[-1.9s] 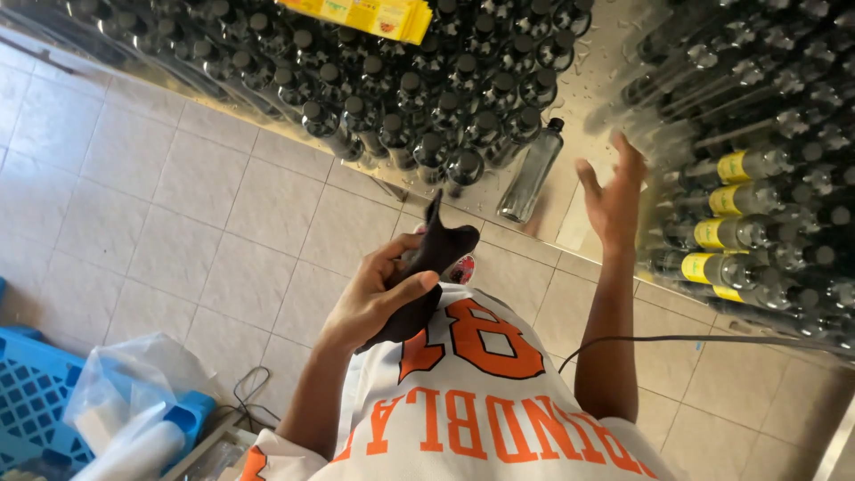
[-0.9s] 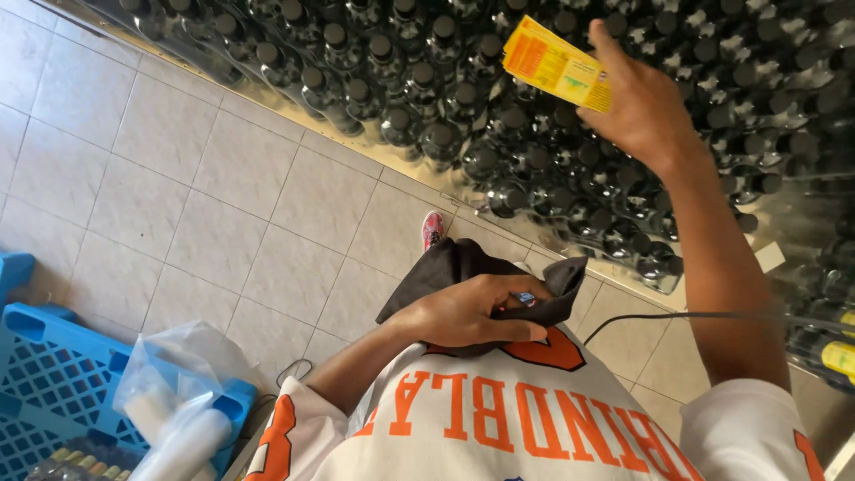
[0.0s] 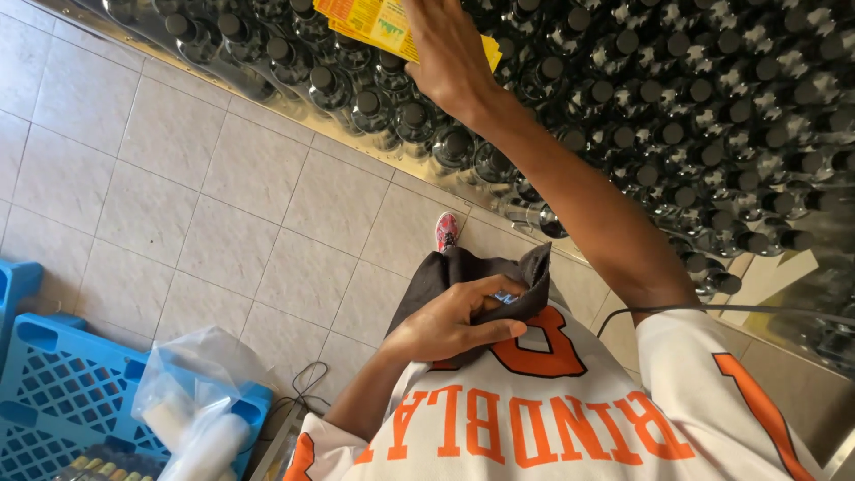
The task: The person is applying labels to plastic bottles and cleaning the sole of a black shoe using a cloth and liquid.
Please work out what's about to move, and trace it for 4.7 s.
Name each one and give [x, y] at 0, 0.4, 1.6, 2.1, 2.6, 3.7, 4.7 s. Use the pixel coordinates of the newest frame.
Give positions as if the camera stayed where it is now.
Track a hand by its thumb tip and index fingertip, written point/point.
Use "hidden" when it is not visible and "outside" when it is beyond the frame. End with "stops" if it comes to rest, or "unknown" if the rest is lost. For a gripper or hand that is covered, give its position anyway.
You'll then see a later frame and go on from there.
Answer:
black cloth: [468, 287] [523, 295] [814, 331] [769, 206] [797, 210] stops
stack of yellow labels: [394, 24] [424, 40] [441, 73] stops
clear plastic bottle with black cap: [653, 251] [653, 251] [653, 251] [653, 251] [653, 251] [852, 303] [718, 217]
left hand: [520, 330]/[522, 301] [524, 330]/[536, 300] [465, 197]/[465, 170] [631, 175]/[635, 135] [640, 229]/[653, 180] [616, 256]/[619, 184] [610, 231]/[634, 205]
right hand: [417, 61]/outside [466, 148]/[451, 108] [815, 296]/[808, 280] [721, 185]/[743, 163] [721, 246]/[741, 222] [752, 292]/[766, 281] [646, 211]/[703, 175]

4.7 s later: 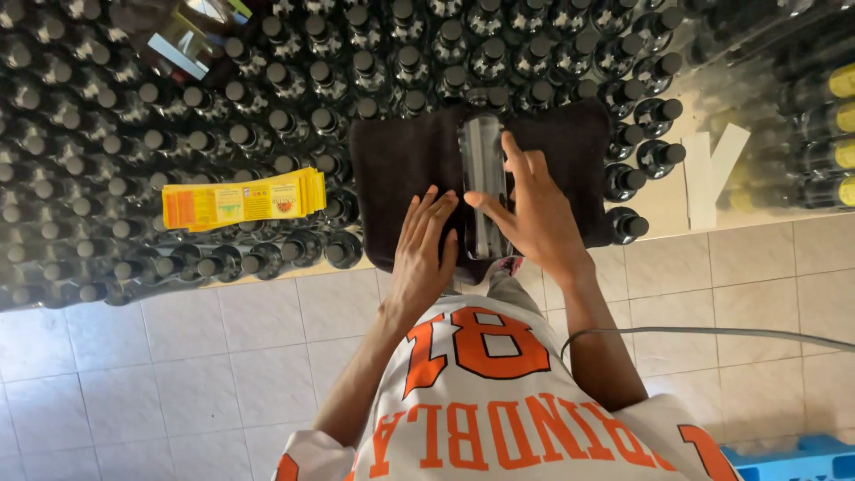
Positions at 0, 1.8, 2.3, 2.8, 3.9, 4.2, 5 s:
clear plastic bottle with black cap: [485, 184] [471, 152] stops
bunch of white backing strips: [711, 174] [638, 170] [617, 166] [604, 160] hidden hidden hidden
right hand: [469, 195]/[510, 135] [609, 194]/[661, 182] [605, 192]/[631, 178] [584, 192]/[616, 152] [706, 214]/[723, 205] [709, 225]/[722, 211] [544, 193]/[556, 169]

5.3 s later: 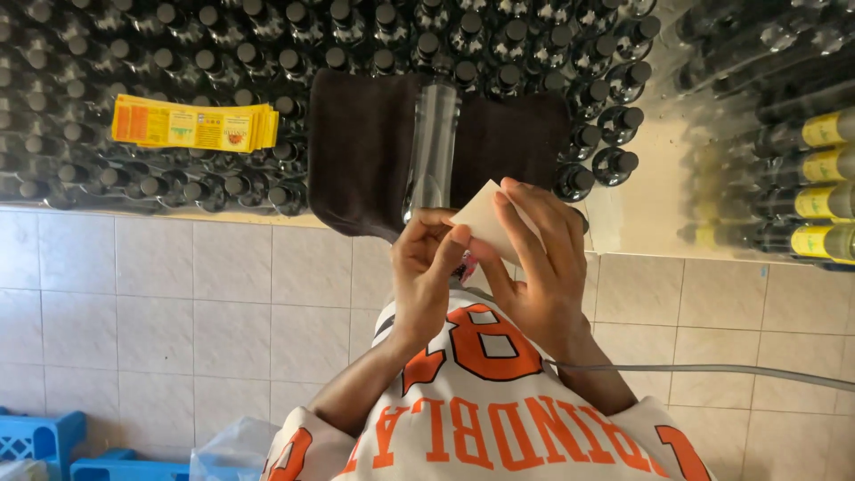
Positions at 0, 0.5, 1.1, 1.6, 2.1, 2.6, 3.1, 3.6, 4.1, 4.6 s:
single yellow label: [489, 222] [536, 239] [593, 242] [587, 246] [666, 237] [641, 266] [691, 312] [813, 458] [764, 416] [743, 411]
bunch of white backing strips: hidden [631, 224] [631, 224] [631, 224] [631, 224] [631, 224] [631, 224] [631, 224] [631, 224] [627, 194]
single white backing strip: hidden hidden hidden hidden hidden hidden [694, 307] [643, 221] [601, 229] [599, 230]
left hand: [461, 231]/[463, 227] [510, 233]/[511, 227] [548, 232]/[560, 220] [591, 228]/[590, 182] [619, 303]/[636, 243] [606, 262]/[623, 258] [696, 283]/[693, 312] [635, 200]/[632, 198] [599, 209]/[613, 209] [574, 219]/[597, 217]
right hand: [463, 235]/[495, 193] [511, 245]/[527, 216] [631, 237]/[625, 234] [623, 255]/[625, 236] [622, 267]/[626, 261] [646, 275]/[638, 268] [684, 325]/[679, 314] outside [802, 463]/[793, 455] [776, 451]/[764, 443]

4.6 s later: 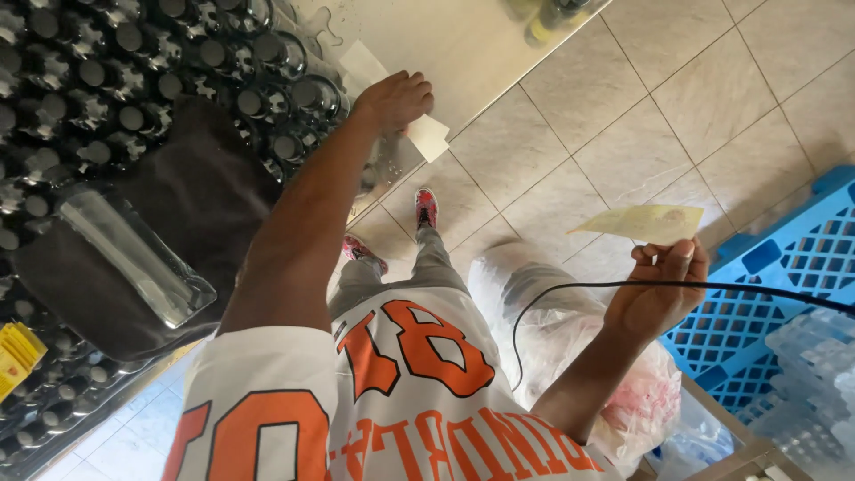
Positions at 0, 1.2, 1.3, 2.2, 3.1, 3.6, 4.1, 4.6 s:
clear plastic bottle with black cap: [134, 254] [134, 254] [134, 254] [134, 254] [134, 254] [261, 221] [250, 232] [245, 236]
single yellow label: [641, 223] hidden hidden [365, 226] [129, 351] [111, 385] [158, 380] [191, 353]
bunch of white backing strips: [381, 91] outside outside outside stops
single white backing strip: [417, 127] outside outside outside hidden hidden hidden hidden
left hand: [402, 125]/[417, 104] outside outside outside [105, 398]/[104, 365] [101, 434]/[102, 417] [142, 422]/[144, 403] [165, 392]/[166, 369]

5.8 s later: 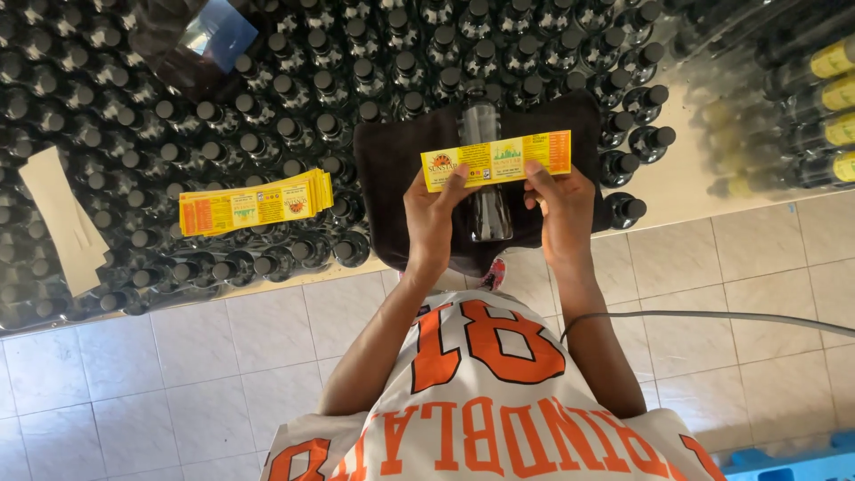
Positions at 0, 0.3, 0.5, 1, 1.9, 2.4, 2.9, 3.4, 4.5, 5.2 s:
clear plastic bottle with black cap: [486, 171] [486, 171] [486, 171] [486, 171] [486, 171] [486, 171] [486, 171] [391, 183] [532, 152] [545, 129]
single yellow label: [496, 160] [493, 161] [490, 163] [488, 165] [485, 166] [481, 167] [452, 171] [390, 175] [529, 164] [518, 178]
left hand: [466, 168]/[463, 165] [462, 170]/[456, 171] [462, 169]/[457, 169] [459, 171]/[454, 170] [456, 174]/[448, 171] [453, 172]/[442, 171] [445, 162]/[420, 160] [382, 166]/[363, 178] [508, 212]/[437, 146] [498, 217]/[473, 156]
right hand: [530, 165]/[530, 167] [521, 163]/[522, 163] [519, 166]/[519, 165] [517, 169]/[519, 167] [513, 169]/[515, 166] [504, 170]/[510, 167] [464, 183]/[478, 179] [401, 210]/[418, 188] [498, 234]/[510, 188] [522, 186]/[522, 154]

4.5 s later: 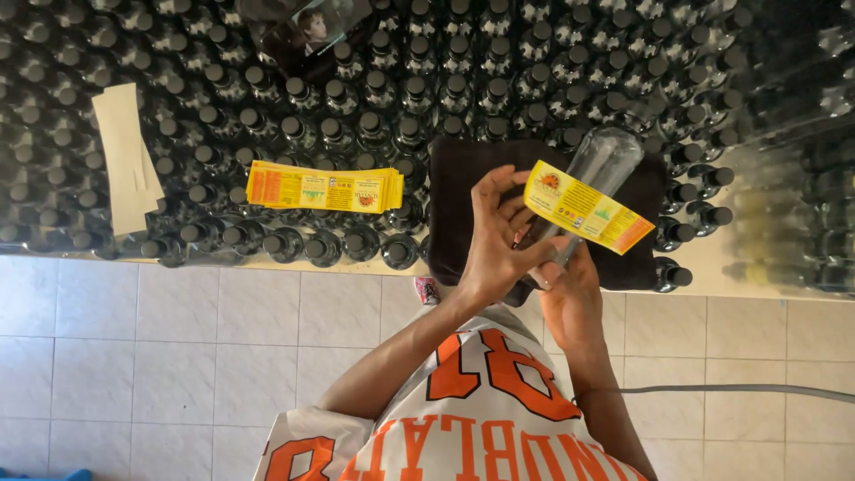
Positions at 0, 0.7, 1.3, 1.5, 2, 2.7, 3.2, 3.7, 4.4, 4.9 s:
clear plastic bottle with black cap: [585, 198] [614, 180] [545, 206] [500, 212] [477, 230] [490, 268] [483, 272] [505, 267] [531, 220] [521, 225]
single yellow label: [586, 208] [586, 219] [527, 270] [503, 255] [482, 243] [526, 268] [523, 276] [505, 303] [547, 250] [537, 246]
left hand: [565, 249]/[509, 170] [575, 252]/[564, 189] [502, 221]/[533, 191] [448, 227]/[511, 214] [478, 235]/[484, 204] [516, 297]/[524, 248] [496, 303]/[508, 247] [442, 256]/[505, 261] [541, 233]/[555, 246] [562, 271]/[560, 211]
right hand: [543, 266]/[558, 226] [580, 228]/[579, 198] [520, 241]/[585, 209] [524, 234]/[568, 210] [509, 279]/[554, 218] [558, 266]/[561, 264] [520, 303]/[556, 271] [524, 325]/[539, 282] [568, 295]/[532, 255] [526, 314]/[539, 262]

